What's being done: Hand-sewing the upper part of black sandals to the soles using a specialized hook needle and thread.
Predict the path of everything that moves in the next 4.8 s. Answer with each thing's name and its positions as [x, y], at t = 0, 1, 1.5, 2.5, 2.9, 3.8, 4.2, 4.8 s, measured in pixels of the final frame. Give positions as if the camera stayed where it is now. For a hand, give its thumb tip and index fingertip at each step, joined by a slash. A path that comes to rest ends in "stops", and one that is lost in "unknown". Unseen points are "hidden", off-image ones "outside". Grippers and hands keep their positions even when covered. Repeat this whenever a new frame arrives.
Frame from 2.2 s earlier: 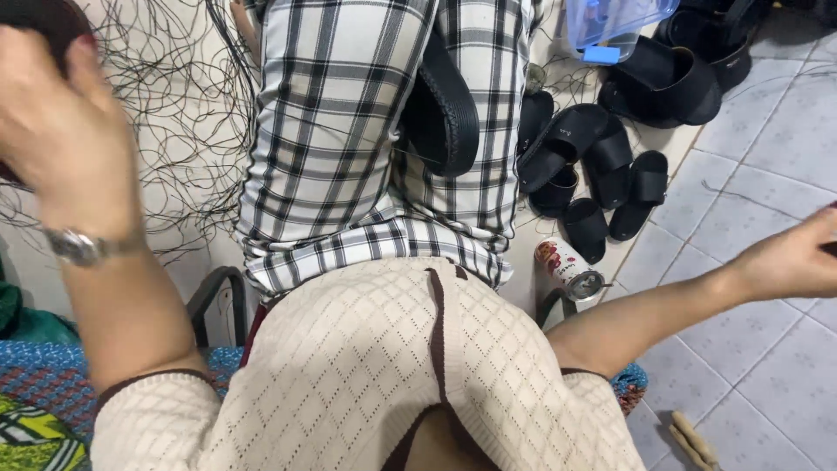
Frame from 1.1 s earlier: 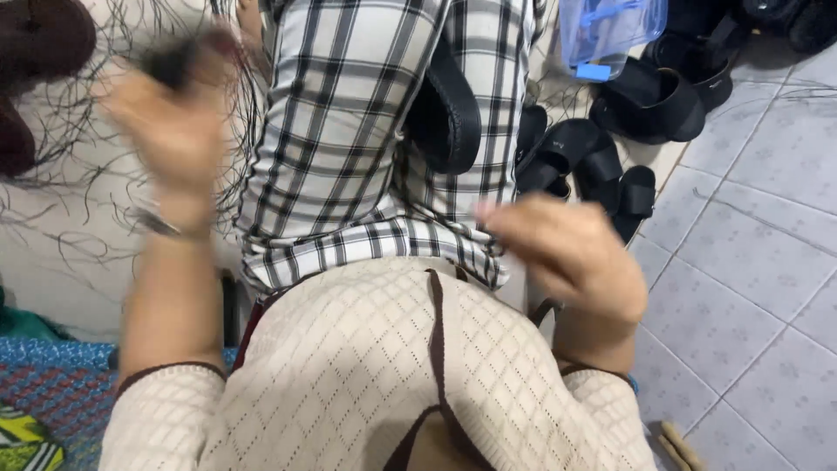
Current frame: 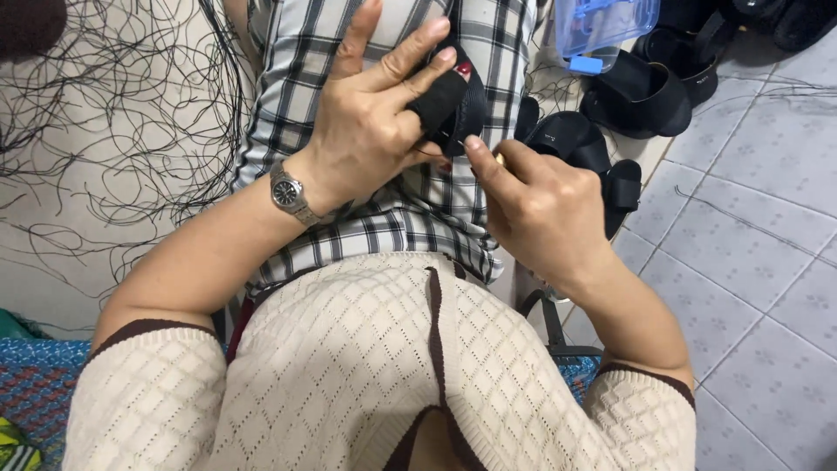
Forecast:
wooden-handled hook needle: [500, 158] [508, 191] [531, 205] [482, 225] [781, 207] [509, 197] [507, 179] [510, 186]
black sewing thread: [442, 154] [461, 179] [475, 192] [431, 207] [697, 176] [456, 176] [460, 154] [304, 114]
left hand: [476, 157]/[442, 79] [438, 196]/[448, 176] [446, 176]/[437, 159] [410, 203]/[404, 198] [60, 14]/outside [429, 196]/[409, 211] [448, 137]/[403, 157] [144, 30]/[105, 62]
right hand: [503, 161]/[468, 139] [526, 220]/[494, 186] [478, 215]/[486, 208] [464, 220]/[447, 200] [764, 176]/[772, 173] [465, 180]/[467, 191] [468, 158]/[466, 172] [511, 191]/[492, 166]

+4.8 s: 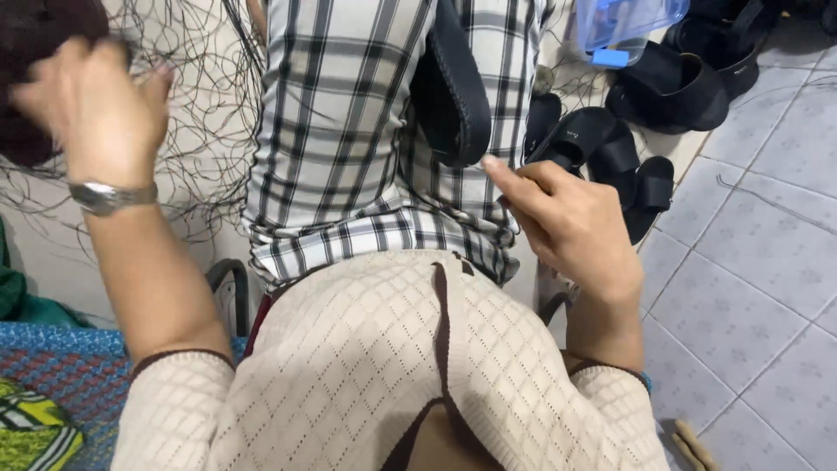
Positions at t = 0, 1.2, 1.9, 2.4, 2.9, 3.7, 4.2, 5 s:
wooden-handled hook needle: [513, 181] [483, 173] [540, 200] [532, 212] [560, 192] [778, 206] [511, 186] [510, 168]
black sewing thread: [314, 113] [440, 157] [475, 177] [476, 190] [492, 179] [345, 129] [457, 170] [313, 111]
left hand: [161, 35]/[126, 65] [445, 177]/[411, 124] [443, 185]/[455, 157] [448, 169]/[436, 145] [435, 170]/[438, 159] [284, 95]/[252, 57] [437, 153]/[401, 163] [174, 65]/[136, 79]
right hand: [515, 186]/[492, 160] [482, 177]/[484, 162] [556, 225]/[521, 190] [487, 217]/[495, 203] [525, 191]/[521, 194] [678, 140]/[722, 129] [467, 168]/[469, 176] [509, 183]/[484, 159]

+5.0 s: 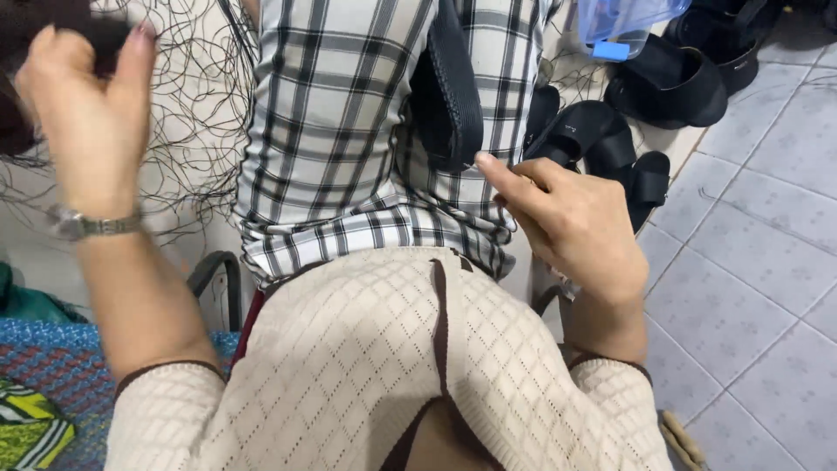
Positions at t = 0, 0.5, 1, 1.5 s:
wooden-handled hook needle: [507, 175] [520, 190] [488, 169] [476, 186]
black sewing thread: [307, 110] [442, 174] [440, 170] [442, 180]
left hand: [161, 62]/[122, 77] [475, 175]/[430, 136] [449, 183]/[427, 116] [416, 204]/[430, 186]
right hand: [507, 190]/[482, 166] [537, 200]/[477, 157] [498, 186]/[465, 155] [488, 191]/[482, 186]

